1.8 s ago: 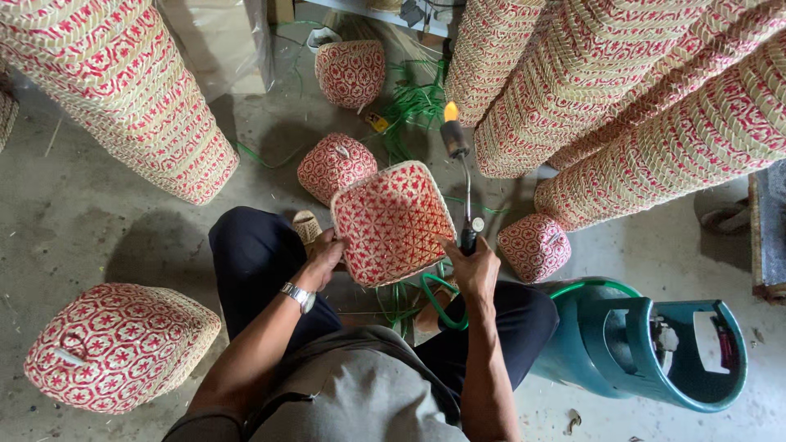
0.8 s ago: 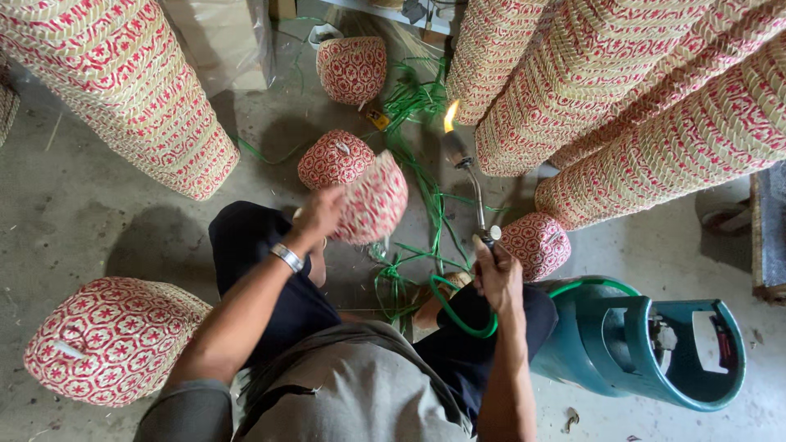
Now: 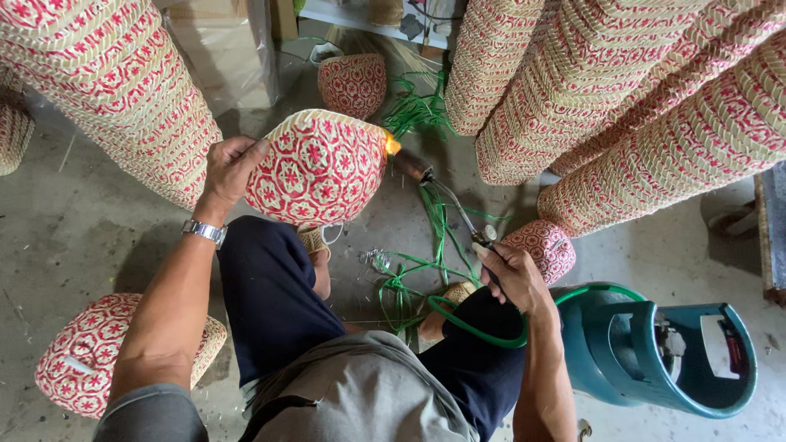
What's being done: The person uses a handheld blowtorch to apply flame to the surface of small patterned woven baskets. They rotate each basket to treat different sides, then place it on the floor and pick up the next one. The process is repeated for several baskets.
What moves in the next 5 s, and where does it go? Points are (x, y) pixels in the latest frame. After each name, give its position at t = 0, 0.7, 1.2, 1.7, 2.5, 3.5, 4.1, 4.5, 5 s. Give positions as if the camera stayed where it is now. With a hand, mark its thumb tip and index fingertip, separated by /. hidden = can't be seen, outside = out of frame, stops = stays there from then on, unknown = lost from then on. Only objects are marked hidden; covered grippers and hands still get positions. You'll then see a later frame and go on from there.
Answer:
handheld gas blowtorch: (457, 207) (425, 206) (448, 205) (440, 213) (433, 209) (419, 227) (425, 212) (413, 218) (435, 211)
red patterned woven basket with loop: (316, 168) (305, 171) (291, 152) (284, 128) (305, 154) (291, 140) (292, 130) (286, 121) (294, 115)
green gas hose: (479, 335) (475, 334) (479, 336) (471, 339) (476, 336) (465, 339) (470, 337) (460, 338) (467, 340)
left hand: (268, 140)/(268, 154) (264, 141)/(258, 150) (212, 129)/(233, 127) (215, 136)/(240, 122) (250, 131)/(255, 154) (256, 146)/(265, 131) (239, 134)/(251, 123) (229, 135)/(242, 119) (231, 134)/(246, 115)
right hand: (480, 250)/(480, 271) (467, 254)/(472, 275) (481, 252)/(480, 273) (472, 266)/(465, 279) (465, 248)/(465, 267) (444, 263)/(447, 277) (459, 254)/(461, 272) (447, 261)/(444, 272) (463, 251)/(462, 271)

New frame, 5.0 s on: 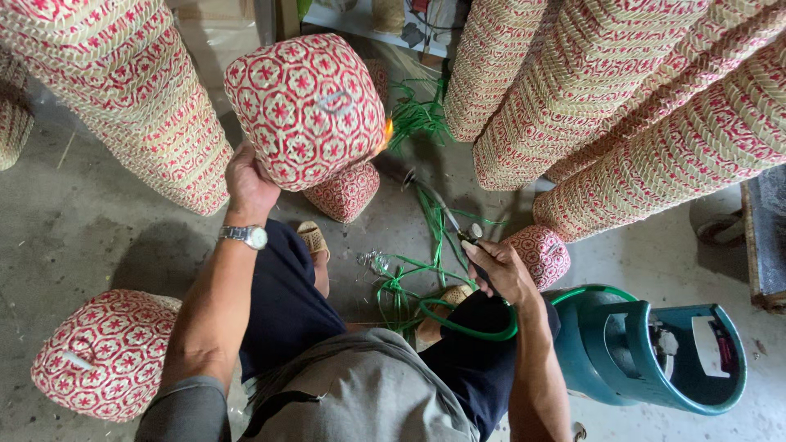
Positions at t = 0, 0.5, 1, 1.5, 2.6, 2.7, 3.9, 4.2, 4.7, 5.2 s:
handheld gas blowtorch: (442, 206) (472, 197) (471, 195) (469, 180) (447, 191) (444, 189) (447, 206) (422, 242) (463, 205) (444, 223)
red patterned woven basket with loop: (307, 110) (328, 129) (327, 136) (338, 159) (323, 124) (322, 129) (324, 146) (352, 178) (375, 192) (365, 153)
green gas hose: (473, 333) (487, 329) (493, 323) (492, 308) (486, 313) (484, 312) (483, 332) (468, 354) (484, 355) (486, 343)
left hand: (245, 127)/(260, 109) (259, 107)/(271, 106) (280, 111)/(294, 119) (312, 132)/(311, 137) (275, 110)/(289, 110) (280, 112)/(293, 116) (308, 146)/(319, 144) (336, 167)/(346, 164) (357, 179)/(369, 172) (342, 149)/(351, 146)
right hand: (469, 246)/(468, 266) (494, 235)/(492, 257) (493, 235)/(489, 251) (491, 211)/(493, 230) (482, 231)/(485, 252) (478, 227)/(486, 249) (475, 259)/(459, 241) (452, 278)/(446, 279) (489, 253)/(483, 255) (478, 263)/(471, 266)

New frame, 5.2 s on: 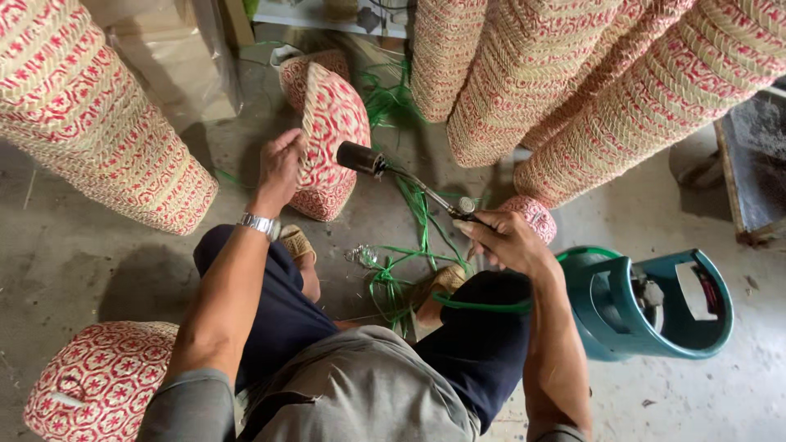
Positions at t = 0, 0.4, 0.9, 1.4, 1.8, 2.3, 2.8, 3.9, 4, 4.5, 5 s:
handheld gas blowtorch: (425, 190) (464, 150) (398, 185) (418, 154) (409, 147) (382, 167) (357, 174) (362, 174) (361, 173) (365, 181) (405, 160)
red patterned woven basket with loop: (332, 129) (308, 144) (256, 110) (144, 115) outside (54, 352) (68, 361) (68, 360) (72, 358) (78, 355) (111, 382)
green gas hose: (485, 307) (491, 288) (463, 300) (448, 285) (428, 273) (406, 281) (391, 288) (392, 289) (393, 287) (391, 292) (415, 268)
left hand: (306, 127)/(315, 124) (245, 133)/(257, 133) (211, 116)/(229, 95) (83, 157)/(90, 127) outside outside/(1, 384) outside (70, 353)/(27, 349) (98, 351)/(16, 353) (104, 348)/(31, 346) (112, 294)/(45, 289)
right hand: (466, 226)/(460, 232) (499, 185)/(494, 202) (434, 225)/(438, 239) (439, 196)/(440, 213) (424, 184)/(423, 195) (398, 197)/(397, 205) (375, 205)/(375, 211) (380, 208)/(381, 214) (379, 209)/(379, 215) (381, 212)/(384, 228) (417, 197)/(419, 211)

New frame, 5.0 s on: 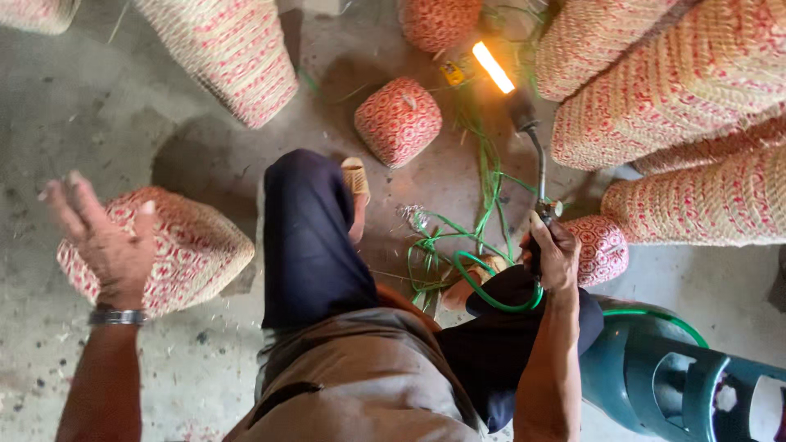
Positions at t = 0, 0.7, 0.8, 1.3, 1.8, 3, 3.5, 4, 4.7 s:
handheld gas blowtorch: (542, 166) (585, 86) (584, 89) (583, 113) (608, 156) (489, 251) (536, 260) (610, 253) (557, 243)
red patterned woven basket with loop: (398, 122) (418, 97) (419, 96) (428, 109) (449, 166) (411, 258) (406, 259) (406, 242) (370, 89)
red patterned woven basket bottom: hidden hidden hidden hidden (601, 152) (490, 395) (494, 371) (560, 371) (522, 372)
green gas hose: (494, 302) (549, 184) (549, 175) (547, 198) (512, 254) hidden hidden (497, 345) (495, 363)
left hand: (150, 205)/(75, 179) (486, 50)/(478, 44) (492, 43)/(478, 28) (478, 39)/(463, 43) (446, 136)/(448, 136) (469, 293)/(460, 239) (473, 286)/(468, 229) (404, 235)/(398, 240) (362, 183)/(363, 149)
right hand: (535, 218)/(528, 236) (572, 129)/(567, 144) (574, 129)/(567, 138) (567, 154)/(566, 163) (563, 188)/(560, 182) (445, 304)/(450, 303) (476, 304)/(480, 307) (535, 282)/(540, 290) (527, 287)/(530, 294)

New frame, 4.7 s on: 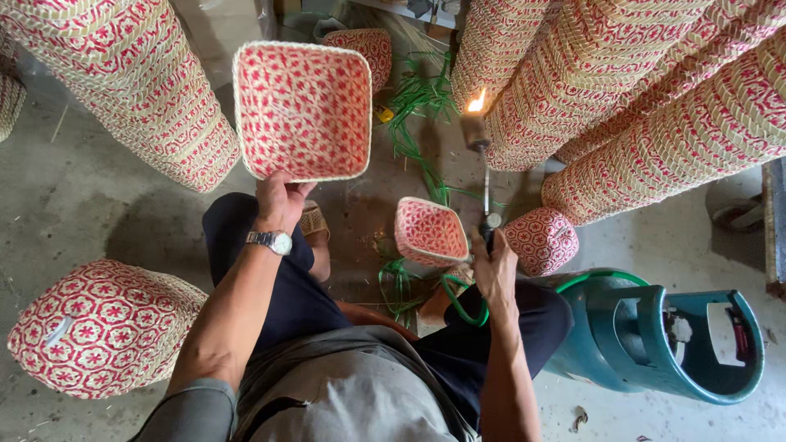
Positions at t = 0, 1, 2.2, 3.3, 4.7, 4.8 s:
handheld gas blowtorch: (486, 184) (410, 189) (433, 176) (430, 171) (442, 182) (463, 182)
red patterned woven basket with loop: (303, 112) (293, 102) (315, 132) (310, 150) (334, 152) (338, 149)
green gas hose: (464, 314) (450, 315) (462, 319) (462, 325) (445, 333) (429, 326)
left hand: (295, 160)/(290, 131) (276, 150)/(258, 121) (268, 140)/(266, 129) (264, 125)/(262, 102) (290, 160)/(281, 144) (304, 174)/(293, 155)
right hand: (472, 231)/(478, 240) (425, 238)/(430, 228) (447, 224)/(444, 234) (454, 223)/(448, 235) (448, 235)/(445, 242) (445, 227)/(446, 240)

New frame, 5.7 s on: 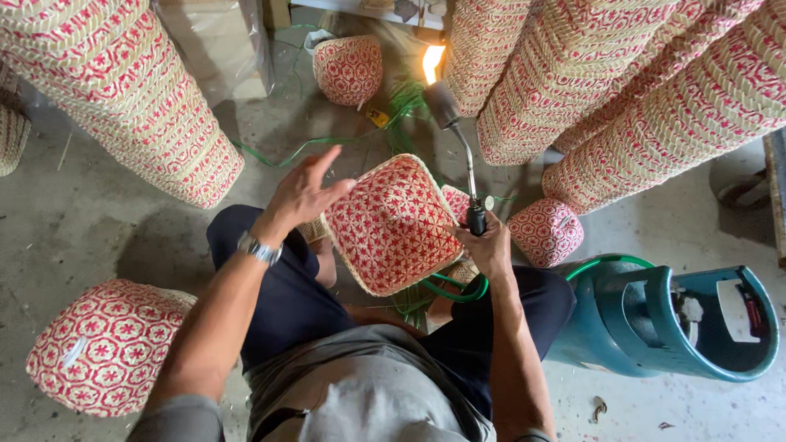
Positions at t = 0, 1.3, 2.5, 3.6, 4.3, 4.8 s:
handheld gas blowtorch: (470, 166) (387, 200) (392, 191) (415, 191) (428, 187) (436, 176)
red patterned woven basket with loop: (393, 223) (348, 160) (304, 134) (305, 120) (317, 135) (332, 151)
green gas hose: (454, 296) (435, 300) (429, 287) (454, 306) (469, 302) (473, 299)
left hand: (357, 177)/(341, 136) (322, 183)/(322, 164) (301, 178)/(276, 152) (296, 164)/(257, 140) (283, 134)/(284, 124) (290, 137)/(294, 127)
right hand: (446, 225)/(463, 226) (404, 236)/(411, 236) (410, 232)/(421, 226) (434, 238)/(442, 248) (451, 225)/(452, 232) (454, 215)/(456, 224)

